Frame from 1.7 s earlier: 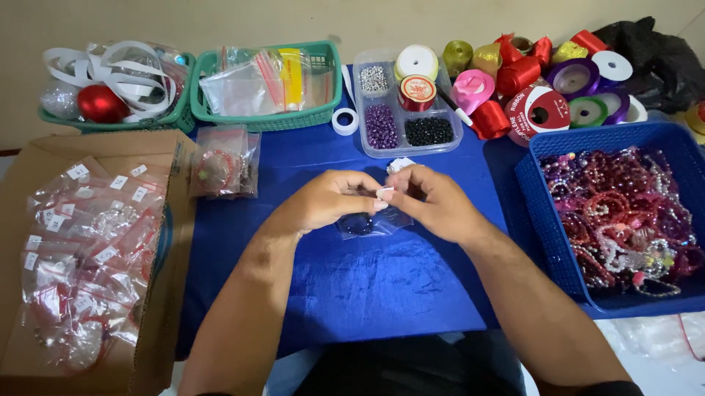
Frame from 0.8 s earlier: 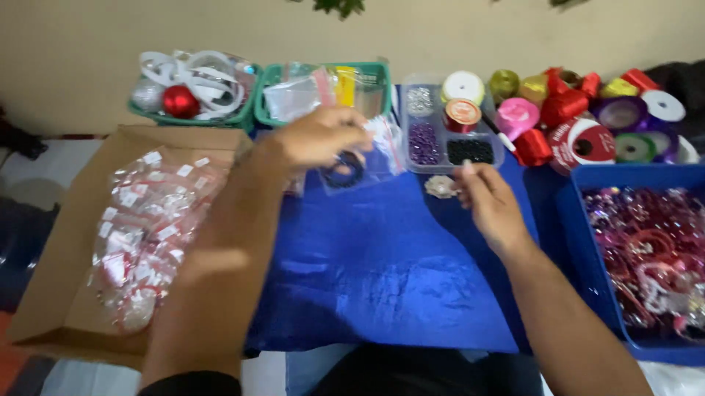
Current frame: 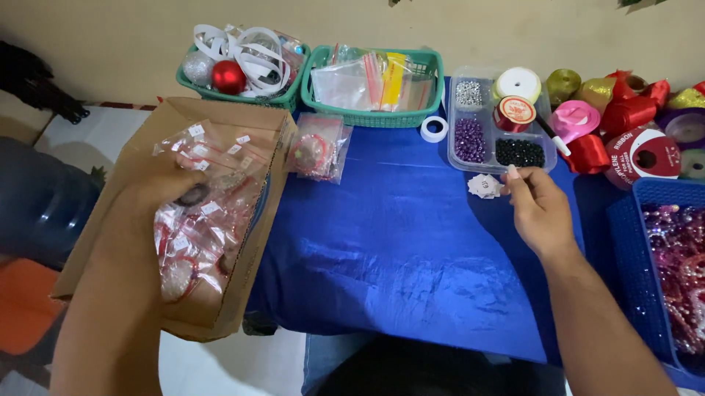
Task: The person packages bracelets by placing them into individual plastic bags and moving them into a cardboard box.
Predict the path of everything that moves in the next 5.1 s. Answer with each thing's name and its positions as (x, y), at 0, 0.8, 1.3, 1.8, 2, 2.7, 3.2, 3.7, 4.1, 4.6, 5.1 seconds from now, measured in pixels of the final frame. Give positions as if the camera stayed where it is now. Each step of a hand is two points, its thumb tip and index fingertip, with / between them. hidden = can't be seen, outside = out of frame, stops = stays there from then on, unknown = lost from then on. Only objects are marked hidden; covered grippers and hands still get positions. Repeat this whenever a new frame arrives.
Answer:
left hand: (204, 180)/(190, 176) (447, 177)/(439, 171) (465, 190)/(468, 182) (470, 194)/(475, 184) (468, 195)/(474, 185) (468, 193)/(473, 184) (467, 195)/(477, 183) stops
right hand: (511, 175)/(504, 182) (488, 200)/(490, 188) (485, 196)/(492, 187) (485, 196)/(492, 192) (485, 199)/(492, 192) (485, 195)/(493, 192) (486, 194)/(494, 189) (486, 193)/(493, 188) (483, 194)/(490, 187) (490, 188)/(492, 184) (491, 183)/(495, 183)

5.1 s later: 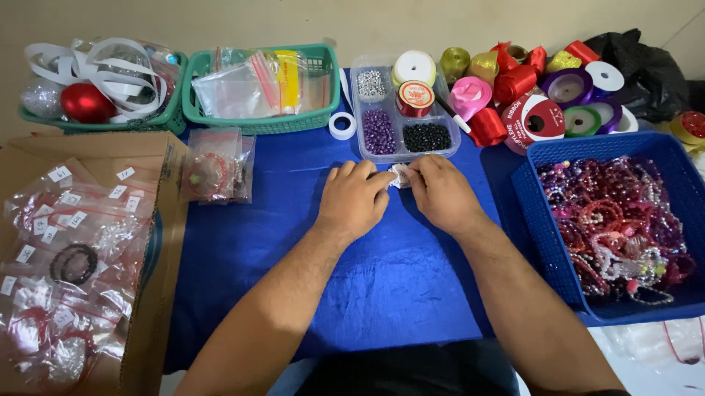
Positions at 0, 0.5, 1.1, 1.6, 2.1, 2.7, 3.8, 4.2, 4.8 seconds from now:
clear bag with red bracelet: (213, 165) (213, 165) (235, 138) (361, 202) (368, 215) (372, 216) (374, 212) (377, 220) (258, 128)
small white label sticker: hidden hidden (407, 169) (390, 189) (389, 190) (389, 190) (388, 186) (388, 190) hidden
left hand: (384, 192)/(393, 178) (352, 159)/(350, 148) (247, 136)/(246, 138) (363, 170)/(370, 175) (377, 182)/(385, 190) (379, 194)/(381, 193) (373, 188)/(378, 188) (381, 194)/(385, 195) (249, 97)/(253, 102)
right hand: (409, 174)/(413, 172) (418, 162)/(422, 162) (412, 176)/(412, 159) (400, 192)/(399, 187) (396, 193)/(397, 190) (398, 187)/(410, 170) (398, 181)/(390, 185) (396, 189)/(393, 191) (422, 171)/(414, 177)

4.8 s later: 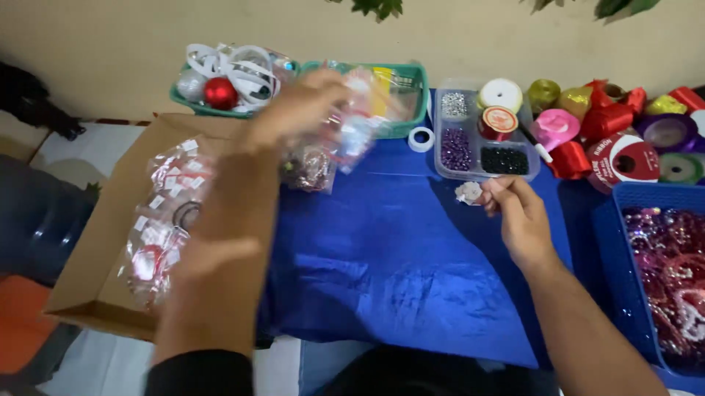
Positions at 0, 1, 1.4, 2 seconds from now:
clear bag with red bracelet: (352, 123) (236, 173) stops
left hand: (350, 96)/(351, 102) (384, 142)/(377, 139) (458, 200)/(460, 191) (459, 201)/(464, 187)
right hand: (495, 186)/(485, 191) (487, 195)/(490, 190) (473, 208)/(475, 196) (473, 206)/(475, 196)

